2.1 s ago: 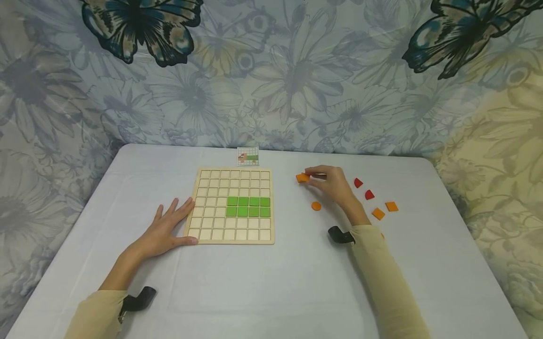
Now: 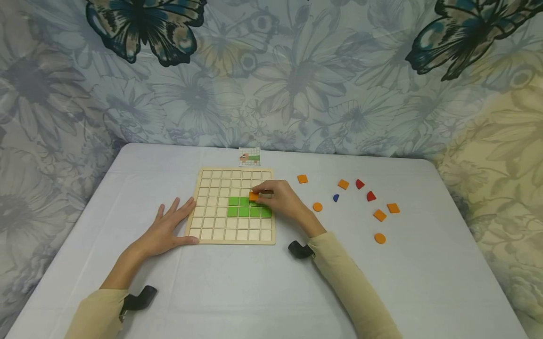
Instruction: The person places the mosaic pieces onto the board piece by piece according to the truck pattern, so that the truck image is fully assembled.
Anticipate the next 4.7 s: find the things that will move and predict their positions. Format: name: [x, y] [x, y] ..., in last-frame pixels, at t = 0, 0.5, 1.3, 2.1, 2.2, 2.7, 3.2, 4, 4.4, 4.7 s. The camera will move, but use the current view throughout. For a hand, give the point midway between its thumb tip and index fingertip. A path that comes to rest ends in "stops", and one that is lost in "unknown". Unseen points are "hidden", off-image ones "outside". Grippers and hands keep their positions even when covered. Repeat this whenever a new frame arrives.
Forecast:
orange square tile: [254, 197] [240, 197] [222, 202] stops
right hand: [260, 197] [246, 197] [227, 202] [238, 195] [241, 193] [259, 187] [280, 180] [305, 176] [309, 178] [309, 179]

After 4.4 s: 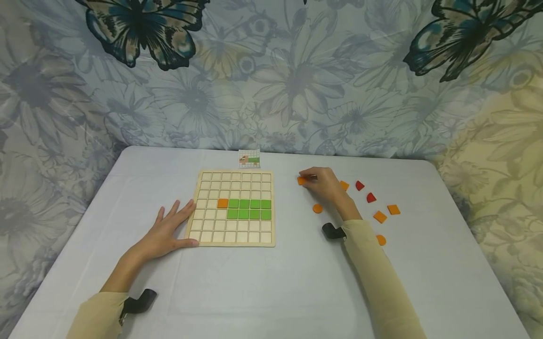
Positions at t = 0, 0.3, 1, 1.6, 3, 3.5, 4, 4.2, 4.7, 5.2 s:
orange square tile: [302, 181] [302, 181] [296, 180] [285, 182] [250, 186] [240, 191] [230, 194] [225, 193] stops
right hand: [309, 180] [309, 180] [303, 179] [292, 182] [255, 185] [244, 190] [234, 193] [230, 193] stops

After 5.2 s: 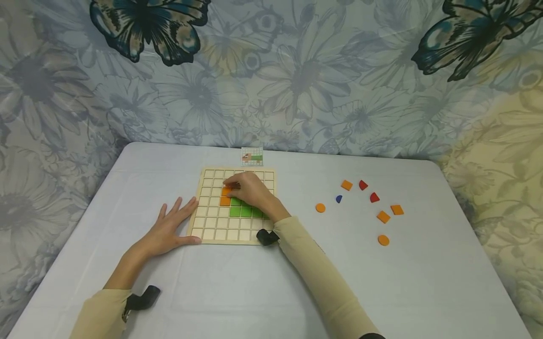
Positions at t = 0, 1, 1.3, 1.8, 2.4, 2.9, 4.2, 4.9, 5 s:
right hand: [231, 190] [276, 173] [290, 171] [315, 173] [347, 176] [365, 181] [366, 189] stops

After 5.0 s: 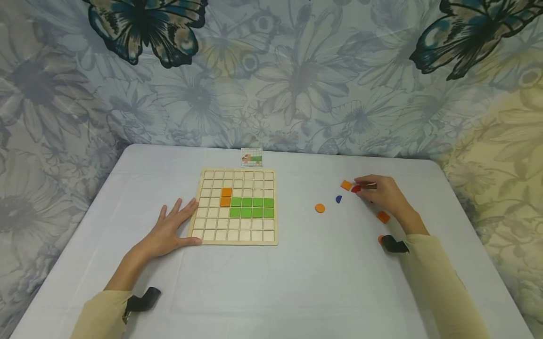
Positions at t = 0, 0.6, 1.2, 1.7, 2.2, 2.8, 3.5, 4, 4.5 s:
red quarter-circle tile: [356, 189] [349, 182] [337, 177] [323, 176] [310, 177] [293, 181] [271, 183] [261, 185] [244, 183]
right hand: [365, 188] [359, 182] [348, 179] [332, 176] [320, 177] [302, 181] [279, 183] [268, 184] [251, 183]

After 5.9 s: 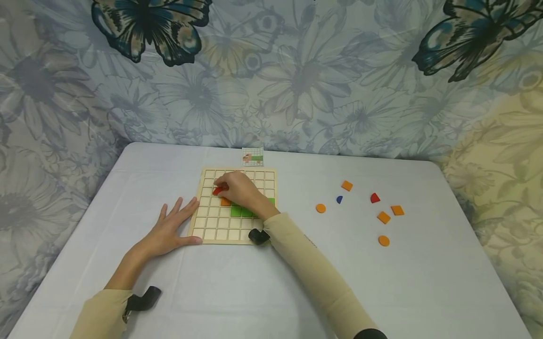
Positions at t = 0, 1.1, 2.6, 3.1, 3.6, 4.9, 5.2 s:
right hand: [222, 190] [221, 192] [269, 187] [284, 188] [308, 188] [371, 196] [380, 199]

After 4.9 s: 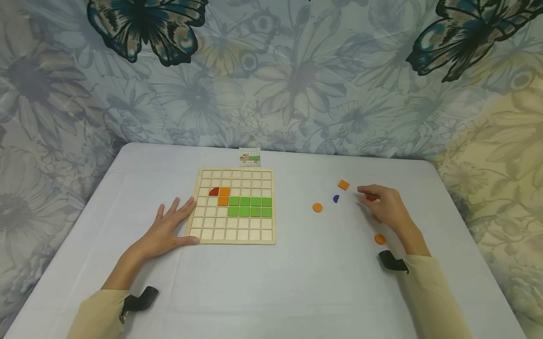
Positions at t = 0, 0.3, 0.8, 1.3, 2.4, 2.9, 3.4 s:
red quarter-circle tile: [372, 197] [371, 197] [371, 197] [370, 198] [362, 194] [353, 190] [341, 189]
right hand: [367, 196] [376, 198] [380, 196] [377, 196] [373, 194] [364, 191] [352, 191]

